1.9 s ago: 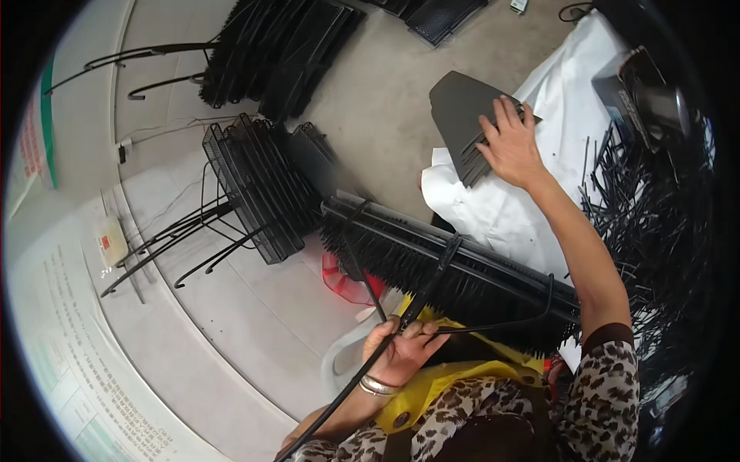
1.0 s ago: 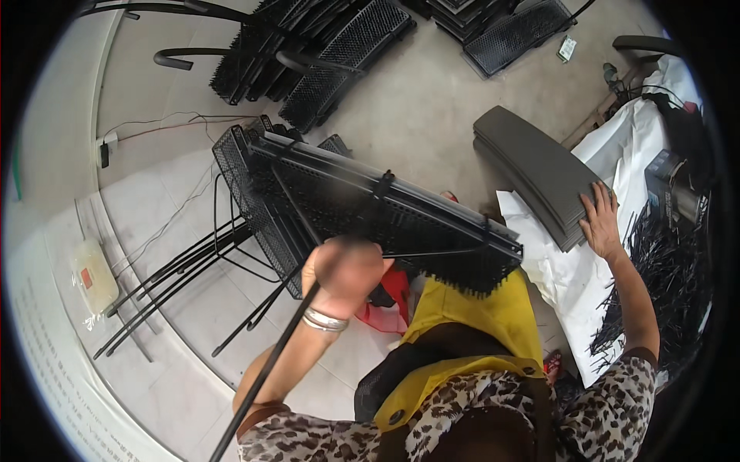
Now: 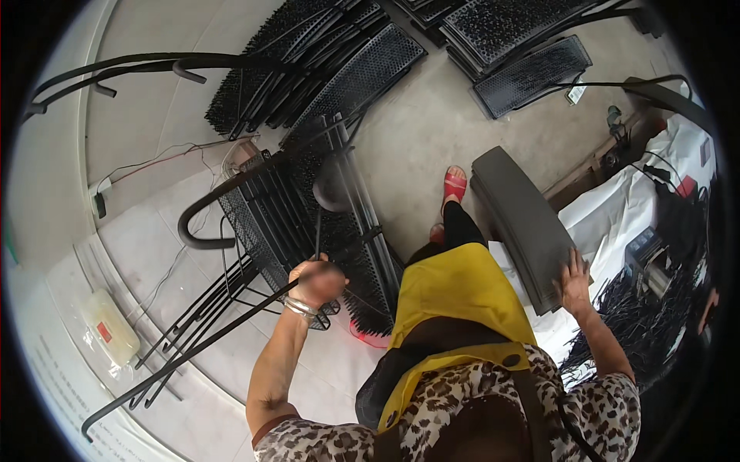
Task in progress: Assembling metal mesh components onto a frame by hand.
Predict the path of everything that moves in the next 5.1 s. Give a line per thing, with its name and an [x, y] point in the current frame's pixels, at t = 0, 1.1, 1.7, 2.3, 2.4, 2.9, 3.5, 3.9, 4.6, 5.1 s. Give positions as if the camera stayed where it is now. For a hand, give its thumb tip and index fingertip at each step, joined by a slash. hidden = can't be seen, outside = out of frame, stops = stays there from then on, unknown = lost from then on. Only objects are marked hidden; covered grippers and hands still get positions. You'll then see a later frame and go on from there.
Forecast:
bristled black mesh frame with long hook: [347, 225] [311, 174] [325, 135] [332, 105] [333, 101] [339, 89] [354, 90] [362, 80] [358, 64] [353, 61]
black mesh frame with shorter hook: [364, 75] [368, 62] [394, 57] [408, 53] [409, 49] [409, 61] [393, 114] [395, 112] [381, 97] [377, 91]
left hand: [316, 264]/[324, 261] [305, 237]/[307, 232] [299, 197]/[302, 190] [299, 153]/[303, 153] [300, 148]/[304, 147] [306, 126]/[309, 126] [324, 153]/[326, 152] [323, 135]/[326, 136] [308, 107]/[312, 109] [315, 112]/[319, 113]
right hand: [556, 282]/[562, 262] [325, 272]/[315, 222] [352, 278]/[362, 264] [347, 276]/[355, 267] [345, 275]/[351, 265] [329, 273]/[338, 257] [363, 287]/[375, 277] [361, 284]/[371, 274] [301, 257]/[302, 245] [286, 250]/[291, 238]

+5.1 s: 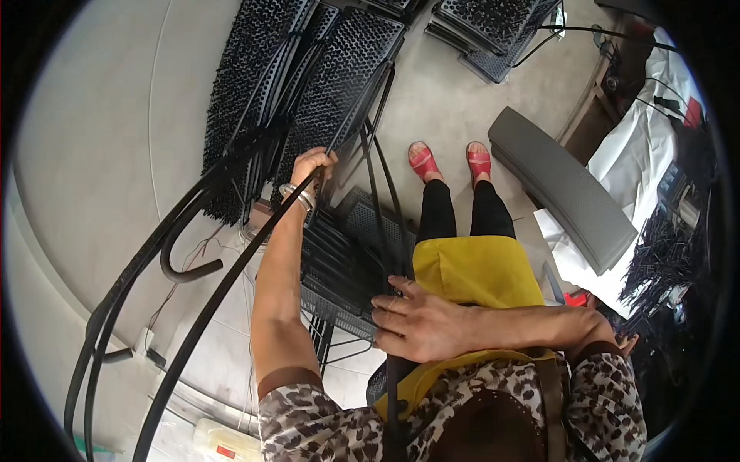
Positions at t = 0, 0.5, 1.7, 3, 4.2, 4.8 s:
bristled black mesh frame with long hook: [341, 87] [333, 110] [323, 149] [338, 108] [340, 119] [339, 119]
black mesh frame with shorter hook: [373, 102] [365, 124] [349, 144] [360, 111] [369, 116] [364, 110]
left hand: [328, 161]/[332, 159] [327, 197]/[325, 178] [217, 345]/[254, 338] [217, 271]/[232, 264] [231, 261]/[227, 245] [363, 287]/[343, 275]
right hand: [396, 344]/[395, 332] [381, 333]/[373, 320] [366, 302]/[349, 278] [338, 277]/[326, 268] [315, 294]/[302, 275] [433, 260]/[422, 225]

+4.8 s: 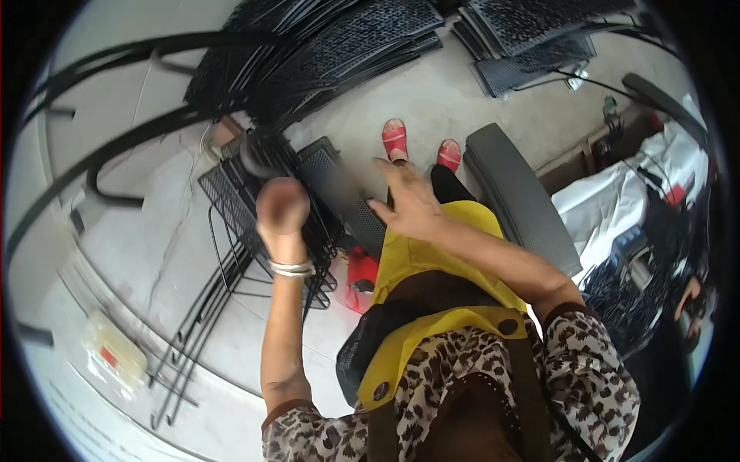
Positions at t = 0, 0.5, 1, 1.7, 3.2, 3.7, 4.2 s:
empty metal mesh frame with hook: hidden [299, 206] [299, 206] [301, 222] [426, 244] [447, 238] [465, 276]
left hand: [300, 200]/[285, 182] [382, 267]/[380, 258] [370, 297]/[368, 291] [314, 278]/[318, 272] [336, 403]/[335, 394] [367, 297]/[365, 278] [385, 317]/[386, 303]
right hand: [377, 202]/[380, 161] [463, 223]/[463, 204] [467, 228]/[470, 217] [469, 252]/[471, 247] [431, 226]/[430, 209] [452, 256]/[451, 241] [466, 286]/[470, 268]

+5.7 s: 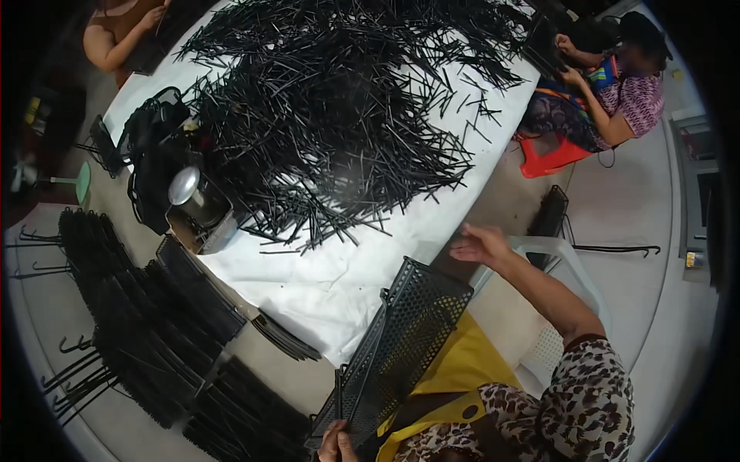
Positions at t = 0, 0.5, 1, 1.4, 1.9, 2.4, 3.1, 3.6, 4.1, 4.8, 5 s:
empty metal mesh frame with hook: [399, 346] [437, 280] [440, 251] [455, 256] [447, 265] [461, 245] [470, 212] [459, 174] [456, 178] [453, 183] [453, 183]
white plastic armchair: [538, 318] [538, 318] [538, 318] [538, 318] [538, 318] [538, 318] [538, 318] [528, 349] [531, 340] [564, 298] [574, 291]
pile of black plastic strips: [330, 121] [338, 123] [326, 132] [321, 137] [310, 154] [324, 122] [358, 95] [345, 82] stops
left hand: [346, 436]/[348, 425] [401, 354]/[397, 355] [418, 334]/[413, 328] [424, 321]/[417, 317] [419, 311]/[415, 308] [429, 289]/[422, 294] [433, 249]/[421, 250] [407, 186]/[397, 187] [407, 189]/[379, 185] [410, 418]/[409, 420] [406, 453]/[408, 454]
right hand: [465, 226]/[462, 235] [430, 162]/[420, 185] [405, 120]/[393, 136] [426, 131]/[427, 147] [366, 197]/[356, 202] [436, 124]/[436, 126] [455, 88]/[453, 86] [549, 241]/[553, 241] [544, 257]/[542, 253] [552, 220]/[554, 211] [558, 220]/[556, 207]

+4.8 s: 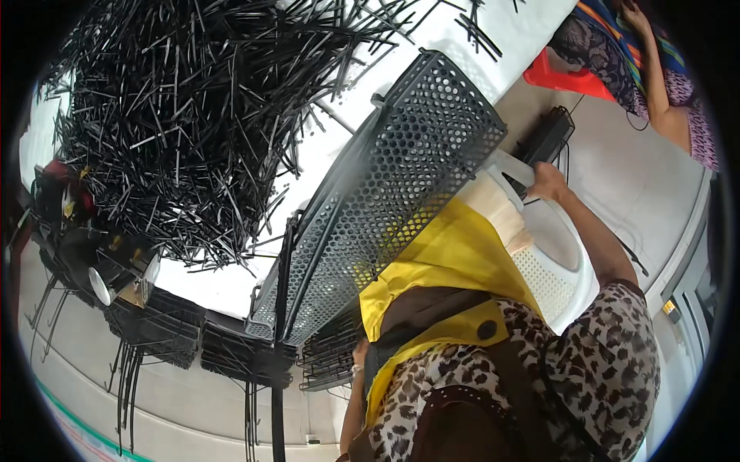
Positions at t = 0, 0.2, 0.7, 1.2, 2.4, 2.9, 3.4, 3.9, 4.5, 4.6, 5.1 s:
gray perforated sheet: hidden hidden hidden hidden hidden [255, 335] [237, 311] [237, 305] [243, 317] [263, 323] [289, 311]
white plastic armchair: [532, 248] [543, 245] [558, 255] [530, 246] [435, 247] stops
left hand: [365, 339]/[365, 338] [364, 364]/[366, 363] [369, 366]/[376, 363] [347, 320]/[348, 316] [291, 292]/[291, 286] [304, 306]/[296, 299] [236, 311]/[234, 308] [233, 306]/[234, 300] [251, 328]/[242, 326] [267, 332]/[260, 333] [281, 316]/[283, 312]
right hand: [535, 197]/[542, 182] [542, 199]/[547, 180] [555, 199]/[556, 182] [531, 228]/[540, 217] [520, 175]/[524, 168] [531, 165]/[532, 161] [534, 166]/[536, 164] [539, 164]/[540, 162] [535, 169]/[538, 165] [527, 169]/[529, 163] [476, 195]/[479, 190]

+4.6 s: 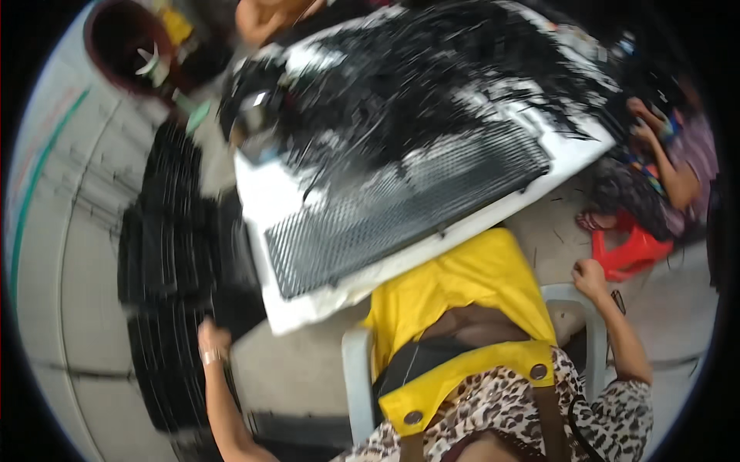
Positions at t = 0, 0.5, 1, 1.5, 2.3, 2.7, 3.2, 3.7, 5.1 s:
empty metal mesh frame with hook: [405, 210] [405, 210] [405, 210] [405, 210] [405, 210] [405, 210] [405, 210] [424, 184] [439, 223]
gray perforated sheet: [237, 306] [261, 341] [290, 366] [271, 376] [385, 281] [505, 274] [543, 278] [550, 268] [578, 258]
left hand: [222, 328]/[215, 323] [245, 344]/[249, 346] [252, 368]/[258, 370] [236, 365]/[256, 372] [298, 322]/[302, 332] [430, 275]/[402, 284] [538, 238]/[513, 241] [474, 125]/[468, 110] [491, 154]/[467, 143]
right hand: [575, 272]/[577, 270] [531, 260]/[535, 258] [359, 323]/[363, 313] [292, 377]/[291, 370] [423, 256]/[417, 235] [557, 247]/[545, 230] [561, 284]/[551, 271] [615, 261]/[609, 256] [624, 278]/[621, 273]

